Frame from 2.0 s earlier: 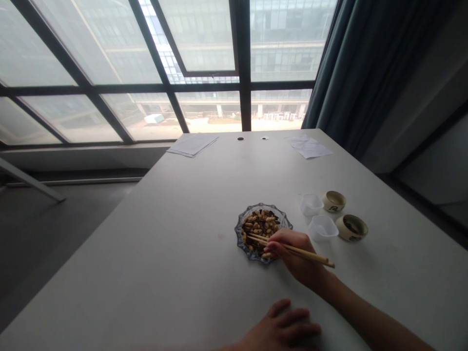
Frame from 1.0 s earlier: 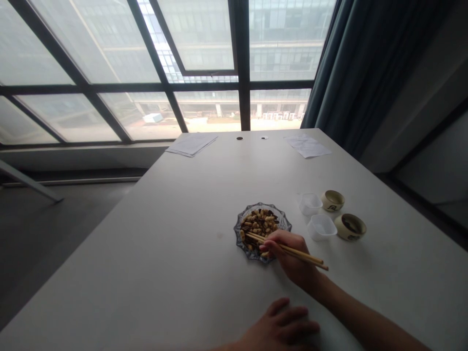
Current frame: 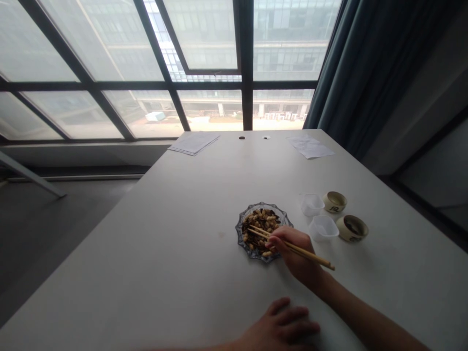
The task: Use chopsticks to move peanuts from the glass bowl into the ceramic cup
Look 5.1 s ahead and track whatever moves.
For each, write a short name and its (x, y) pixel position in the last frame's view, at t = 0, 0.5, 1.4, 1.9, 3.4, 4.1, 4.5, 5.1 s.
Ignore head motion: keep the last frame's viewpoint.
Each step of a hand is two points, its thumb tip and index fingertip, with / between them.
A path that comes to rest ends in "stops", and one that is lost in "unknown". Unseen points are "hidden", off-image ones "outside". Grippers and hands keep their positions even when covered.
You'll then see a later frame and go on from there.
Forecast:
pair of wooden chopsticks: (291, 247) (289, 246) (287, 247) (392, 215) (291, 244) (319, 234) (406, 216) (403, 201)
right hand: (272, 238)/(270, 246) (271, 238)/(268, 245) (270, 239)/(267, 247) (350, 199)/(352, 208) (269, 241)/(271, 247) (289, 226)/(286, 234) (348, 203)/(350, 214) (365, 193)/(371, 202)

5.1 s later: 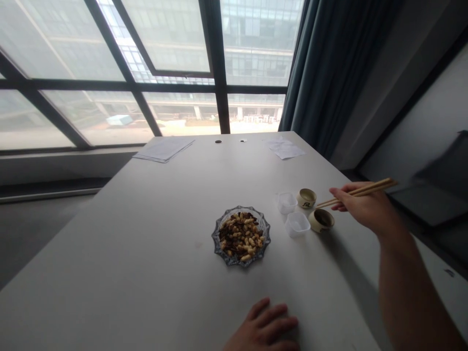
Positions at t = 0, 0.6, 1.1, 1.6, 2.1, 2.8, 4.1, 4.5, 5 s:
pair of wooden chopsticks: (356, 193) (269, 243) (263, 265) (260, 278) (353, 211) (368, 201) (264, 255) (272, 243) (271, 247)
right hand: (328, 189)/(333, 196) (248, 245)/(249, 253) (241, 262)/(243, 264) (238, 267)/(242, 272) (320, 201)/(322, 208) (341, 198)/(346, 203) (248, 255)/(245, 262) (256, 240)/(257, 252) (255, 247)/(253, 256)

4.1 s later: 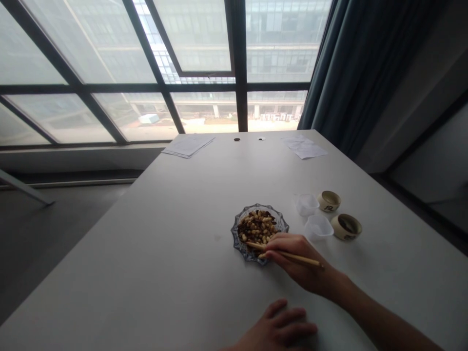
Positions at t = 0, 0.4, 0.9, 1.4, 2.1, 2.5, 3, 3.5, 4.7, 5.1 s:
pair of wooden chopsticks: (284, 254) (294, 244) (293, 247) (287, 246) (286, 247) (278, 245) (283, 247) (287, 250) (287, 246) (284, 247)
right hand: (269, 253)/(265, 258) (277, 239)/(277, 251) (276, 245)/(274, 254) (273, 244)/(270, 251) (271, 245)/(271, 255) (267, 245)/(262, 249) (268, 242)/(268, 254) (270, 243)/(271, 256) (271, 237)/(269, 250) (268, 237)/(266, 251)

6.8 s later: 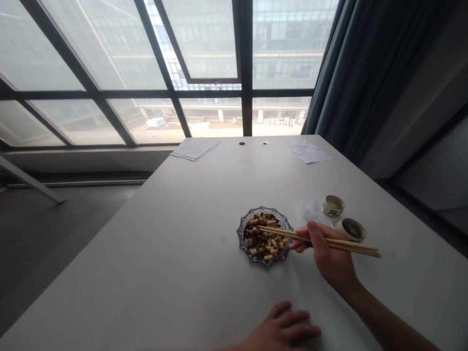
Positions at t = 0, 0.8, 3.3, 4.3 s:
pair of wooden chopsticks: (319, 240) (418, 241) (292, 228) (288, 236)
right hand: (307, 222)/(297, 233) (396, 219)/(386, 231) (272, 220)/(281, 240) (266, 232)/(274, 250)

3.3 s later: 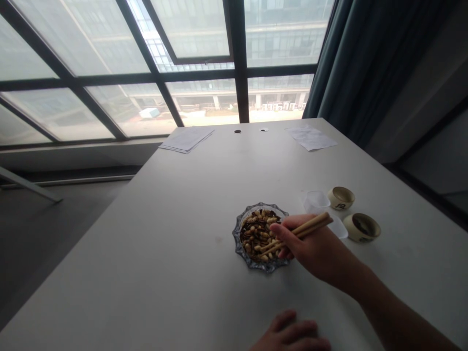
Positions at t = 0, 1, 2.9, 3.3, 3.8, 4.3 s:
pair of wooden chopsticks: (296, 234) (292, 243) (424, 190) (331, 227) (304, 232) (300, 239)
right hand: (271, 225)/(283, 248) (265, 239)/(275, 259) (386, 181)/(394, 190) (300, 222)/(308, 241) (279, 229)/(285, 246) (276, 235)/(287, 255)

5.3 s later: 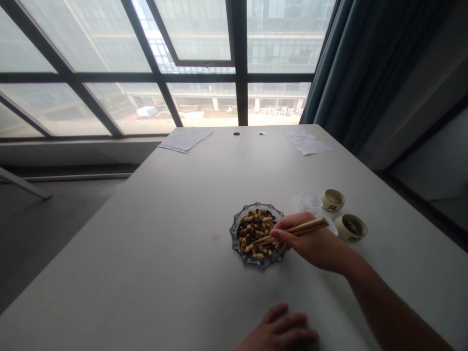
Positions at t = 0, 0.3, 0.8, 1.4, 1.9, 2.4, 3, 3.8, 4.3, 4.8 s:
pair of wooden chopsticks: (291, 232) (296, 227) (309, 222) (310, 224) (306, 229) (307, 225) (438, 200) (334, 226) (307, 229) (306, 225)
left hand: outside/(315, 340) outside/(316, 340) outside/(316, 344) outside/(312, 350) outside outside outside outside outside outside
right hand: (272, 230)/(276, 245) (275, 222)/(278, 239) (286, 218)/(291, 236) (287, 219)/(293, 237) (282, 225)/(288, 242) (286, 214)/(290, 235) (397, 185)/(394, 204) (305, 221)/(310, 240) (287, 230)/(294, 245) (284, 225)/(289, 242)

